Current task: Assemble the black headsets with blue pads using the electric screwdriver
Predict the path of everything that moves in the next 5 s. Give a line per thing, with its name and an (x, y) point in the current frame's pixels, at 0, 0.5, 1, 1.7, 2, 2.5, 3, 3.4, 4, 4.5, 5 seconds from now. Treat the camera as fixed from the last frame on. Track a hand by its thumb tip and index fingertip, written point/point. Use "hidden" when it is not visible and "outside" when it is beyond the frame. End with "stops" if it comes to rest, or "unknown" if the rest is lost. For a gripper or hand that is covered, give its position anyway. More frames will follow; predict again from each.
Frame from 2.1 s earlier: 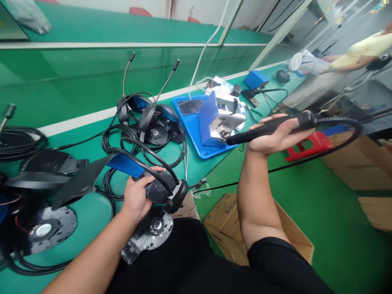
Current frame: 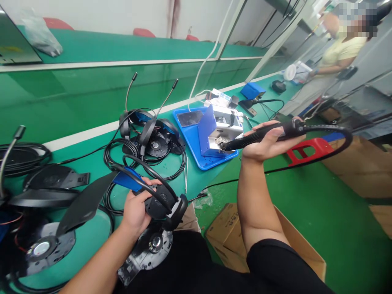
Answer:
black headset with blue headband pad: (158, 203) (158, 202) (158, 200) (160, 198) (158, 197) (159, 196) (157, 201) (157, 201) (151, 181) (151, 190) (148, 190)
black electric screwdriver: (262, 135) (248, 196) (204, 213) (191, 212) (185, 216) (183, 218) (276, 142) (263, 133) (182, 201) (174, 200) (159, 207)
left hand: (157, 191)/(154, 184) (156, 189)/(149, 186) (157, 191)/(150, 188) (156, 191)/(150, 187) (155, 192)/(149, 187) (155, 191)/(148, 186) (155, 189)/(150, 184) (153, 188)/(149, 185) (150, 190)/(147, 188) (149, 191)/(145, 188) (146, 190)/(144, 188)
right hand: (282, 129)/(295, 123) (294, 192)/(267, 162) (232, 233)/(233, 182) (208, 226)/(213, 185) (202, 234)/(210, 190) (203, 240)/(210, 197) (305, 140)/(325, 139) (283, 125)/(291, 123) (196, 197)/(207, 172) (185, 193)/(196, 172) (157, 207)/(183, 175)

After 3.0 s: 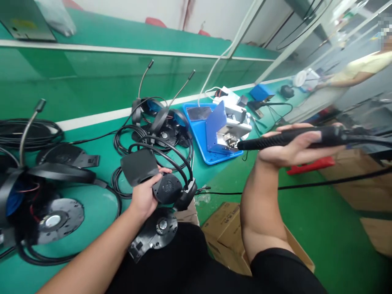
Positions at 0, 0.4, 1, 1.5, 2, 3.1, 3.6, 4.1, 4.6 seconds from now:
black headset with blue headband pad: (165, 188) (165, 188) (160, 169) (159, 177) (157, 177) (164, 188) (158, 183) (153, 185) (143, 195)
black electric screwdriver: (289, 140) (275, 131) (208, 178) (197, 178) (185, 182) (259, 191) (234, 138) (228, 131) (219, 122)
left hand: (164, 176)/(159, 171) (162, 175)/(158, 172) (160, 176)/(155, 175) (158, 178)/(154, 175) (156, 176)/(153, 175) (157, 176)/(155, 176) (148, 170)/(143, 170) (146, 171)/(142, 168) (129, 180)/(121, 179)
right hand: (320, 139)/(339, 140) (298, 124)/(304, 123) (222, 176)/(233, 155) (209, 174)/(219, 156) (183, 183)/(206, 158) (323, 176)/(304, 150) (242, 126)/(245, 130) (221, 134)/(230, 130) (174, 236)/(173, 217)

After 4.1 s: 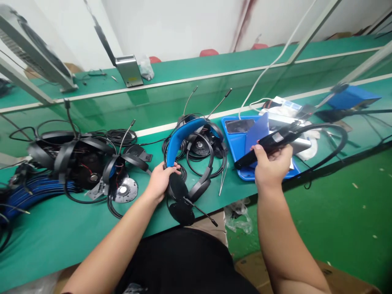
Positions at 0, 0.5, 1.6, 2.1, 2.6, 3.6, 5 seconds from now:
black headset with blue headband pad: (183, 181) (173, 185) (178, 210) (189, 225) (191, 226) (189, 218) (197, 224)
black electric screwdriver: (268, 144) (257, 134) stops
left hand: (179, 168)/(177, 166) (166, 171)/(161, 169) (192, 286)/(174, 237) (157, 228)/(159, 224) (170, 207)/(174, 213) (166, 208)/(178, 212) (184, 211)/(173, 222)
right hand: (256, 145)/(272, 143) (193, 231)/(194, 214) (184, 208)/(189, 207) (192, 214)/(194, 214) (182, 231)/(183, 233) (188, 226)/(188, 222) unknown

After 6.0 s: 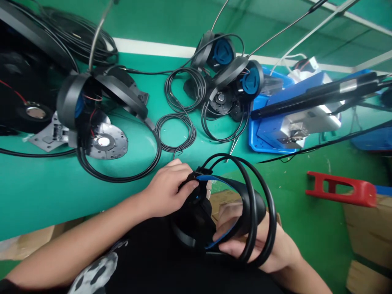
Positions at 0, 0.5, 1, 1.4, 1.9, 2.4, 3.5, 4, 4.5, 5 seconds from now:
black headset with blue headband pad: (224, 211) (223, 206) (227, 197) (226, 197) (226, 196) (226, 199) (231, 204) (228, 199) (228, 196) (232, 202)
left hand: (197, 181)/(187, 193) (199, 181)/(185, 192) (200, 178)/(186, 184) (195, 180)/(200, 159) (203, 178)/(199, 181) (204, 177)/(202, 175) (207, 179)/(208, 174) (207, 179)/(199, 182) (209, 181)/(196, 188) (208, 198)/(203, 201)
right hand: (225, 248)/(218, 245) (229, 237)/(218, 239) unknown

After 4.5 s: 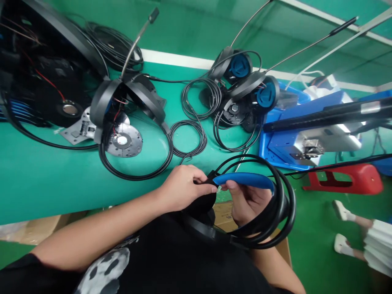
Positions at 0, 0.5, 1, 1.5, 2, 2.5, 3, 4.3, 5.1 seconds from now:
black headset with blue headband pad: (236, 206) (241, 212) (244, 211) (244, 209) (244, 210) (248, 211) (248, 208) (242, 204) (247, 211)
left hand: (218, 189)/(204, 194) (216, 206)/(210, 207) (201, 188)/(211, 190) (196, 188)/(210, 195) (193, 196)/(198, 202) (193, 191)/(205, 184) (192, 191)/(209, 184) (190, 194)/(208, 180) (190, 195)/(206, 183)
right hand: (226, 183)/(229, 184) (226, 200)/(224, 199) (231, 195)/(228, 190) unknown

